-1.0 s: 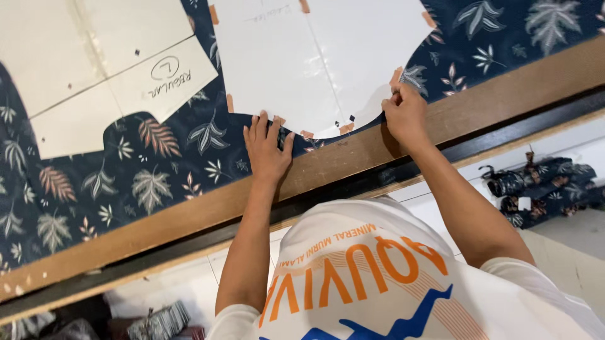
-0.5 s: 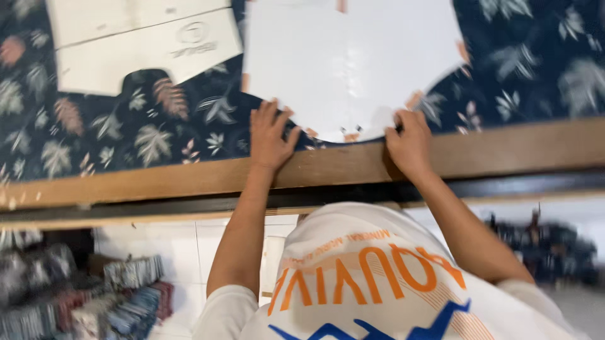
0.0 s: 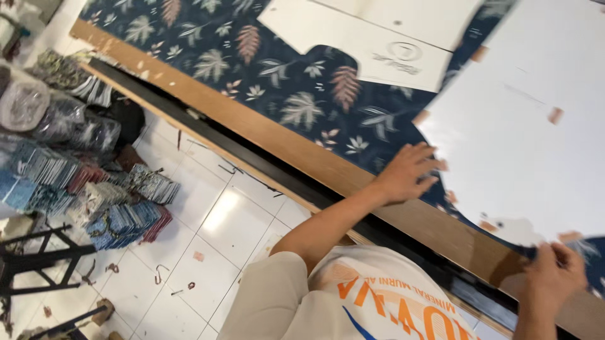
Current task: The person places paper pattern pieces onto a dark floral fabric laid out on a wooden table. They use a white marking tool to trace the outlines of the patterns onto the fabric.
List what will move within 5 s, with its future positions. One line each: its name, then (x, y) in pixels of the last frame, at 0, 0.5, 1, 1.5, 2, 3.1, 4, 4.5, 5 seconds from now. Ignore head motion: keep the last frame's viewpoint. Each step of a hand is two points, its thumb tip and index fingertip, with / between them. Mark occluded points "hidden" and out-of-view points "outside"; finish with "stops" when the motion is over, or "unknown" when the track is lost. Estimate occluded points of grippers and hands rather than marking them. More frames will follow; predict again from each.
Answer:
large cream shirt body pattern: (411, 13) (411, 13) (411, 13) (411, 13) outside outside outside outside outside
small white marking tool: (548, 248) (427, 216) hidden hidden hidden hidden hidden hidden hidden
left hand: (432, 182)/(438, 165) (340, 155)/(347, 148) (286, 76)/(288, 71) outside outside outside outside outside (283, 9)/(266, 1)
right hand: (541, 248)/(544, 249) (433, 186)/(435, 188) (430, 131)/(430, 132) (457, 60)/(457, 63) (454, 39)/(454, 42) (452, 47)/(453, 51) (457, 48)/(461, 50) (458, 45)/(463, 46) (435, 83)/(447, 79)

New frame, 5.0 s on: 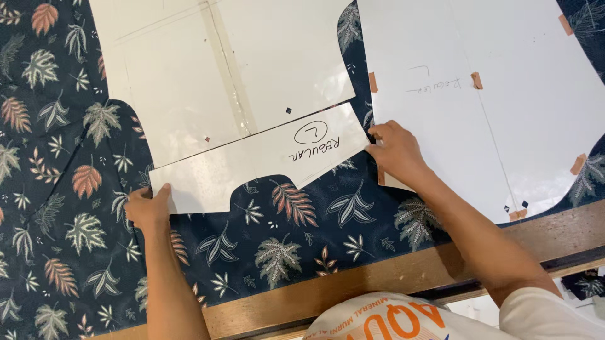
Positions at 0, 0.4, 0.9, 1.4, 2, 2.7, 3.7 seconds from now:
small cream yoke pattern marked REGULAR L: (260, 156) (262, 155) (263, 155) (263, 155) (262, 156) (257, 153) (307, 175)
small white marking tool: hidden (375, 146) (379, 141) (379, 144) (383, 144) (424, 142) outside
left hand: (168, 186)/(146, 192) (175, 185)/(155, 191) (174, 185)/(157, 189) (174, 185)/(156, 189) (178, 184)/(158, 187) (183, 193)/(162, 192) (425, 205)/(414, 190)
right hand: (368, 144)/(372, 130) (367, 149)/(371, 136) (372, 149)/(374, 131) (372, 148)/(375, 140) (373, 146)/(376, 137) (413, 142)/(416, 132) (601, 191)/(602, 187)

